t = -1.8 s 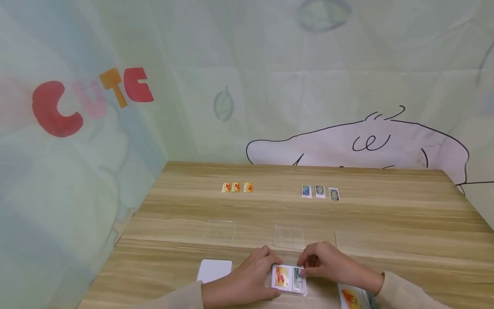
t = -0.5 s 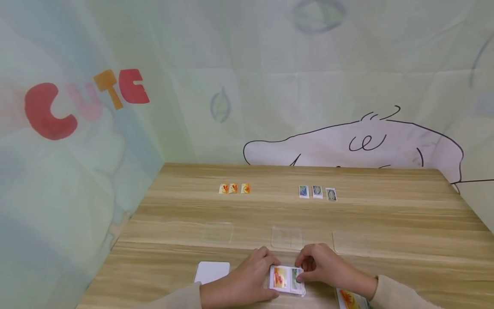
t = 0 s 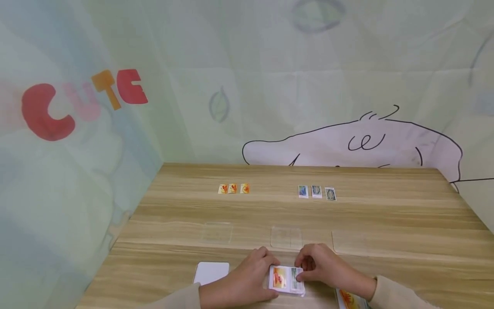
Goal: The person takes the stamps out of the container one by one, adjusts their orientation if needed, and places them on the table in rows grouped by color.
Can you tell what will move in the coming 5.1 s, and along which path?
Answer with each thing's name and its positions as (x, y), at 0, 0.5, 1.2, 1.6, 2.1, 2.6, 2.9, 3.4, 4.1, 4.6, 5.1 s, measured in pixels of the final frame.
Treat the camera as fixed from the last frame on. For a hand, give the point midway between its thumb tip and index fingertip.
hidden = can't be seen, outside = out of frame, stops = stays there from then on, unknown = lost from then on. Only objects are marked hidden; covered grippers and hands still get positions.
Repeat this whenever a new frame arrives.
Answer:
green and white stamp: (296, 279) (296, 278) (298, 277) (298, 276) (299, 276) (299, 277) (299, 275) (301, 271) (301, 268) (303, 263) (307, 257)
right hand: (285, 270) (286, 270) (287, 268) (286, 267) (287, 264) (286, 263) (287, 261) (289, 257) (291, 254) (294, 250) (298, 245)

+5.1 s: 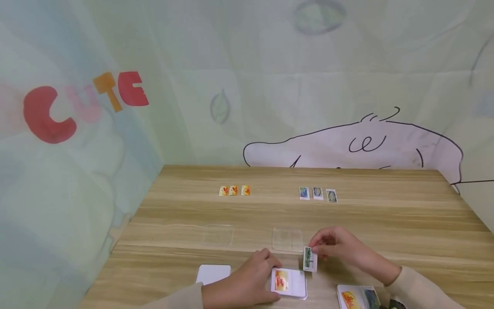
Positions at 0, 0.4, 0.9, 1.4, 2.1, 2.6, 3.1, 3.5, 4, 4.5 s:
green and white stamp: (310, 259) (314, 254) (319, 247) (323, 242) (330, 237) (336, 232) (339, 227) (342, 223) (344, 220) (346, 217)
right hand: (300, 247) (305, 241) (310, 235) (314, 230) (321, 225) (326, 221) (330, 218) (333, 214) (335, 210) (337, 208)

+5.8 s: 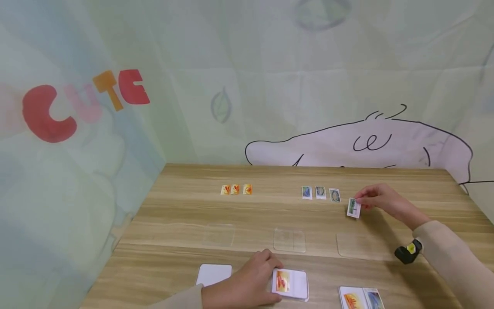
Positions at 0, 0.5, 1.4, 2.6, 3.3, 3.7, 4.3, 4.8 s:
green and white stamp: (354, 208) (353, 205) (352, 199) (348, 195) stops
right hand: (344, 199) (343, 196) (342, 191) (338, 187) stops

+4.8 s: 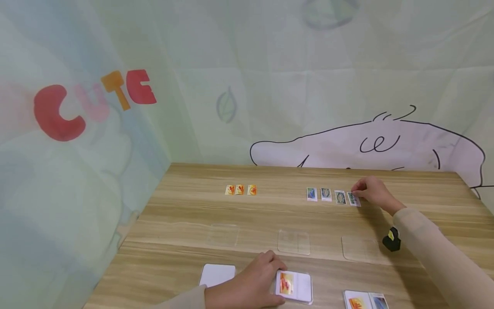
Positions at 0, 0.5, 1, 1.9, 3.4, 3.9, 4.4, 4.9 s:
right hand: (342, 192) (342, 191) (342, 191) (337, 194) (315, 211) (308, 216) (303, 223) (299, 230)

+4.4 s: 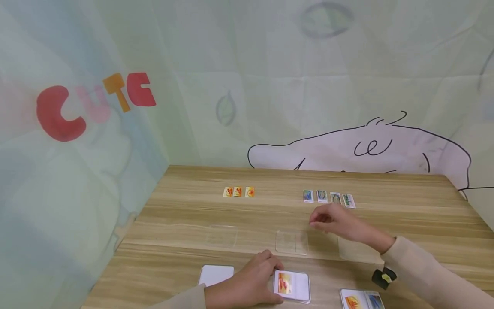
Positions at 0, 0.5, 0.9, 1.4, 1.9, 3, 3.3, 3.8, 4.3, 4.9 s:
right hand: (300, 224) (297, 230) (291, 239) (288, 246) (284, 254) (279, 266) (278, 268) (275, 273) stops

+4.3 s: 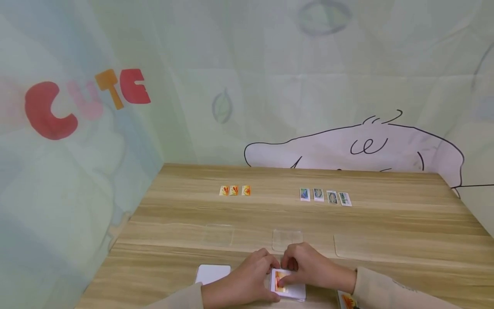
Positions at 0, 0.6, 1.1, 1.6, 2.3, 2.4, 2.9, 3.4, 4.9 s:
yellow and red stamp: (282, 282) (282, 281) (284, 279) (284, 278) (285, 277) (285, 277) (287, 274) (286, 271) (287, 255)
right hand: (270, 274) (271, 273) (272, 272) (273, 270) (275, 267) (275, 267) (276, 263) (275, 260) (278, 245)

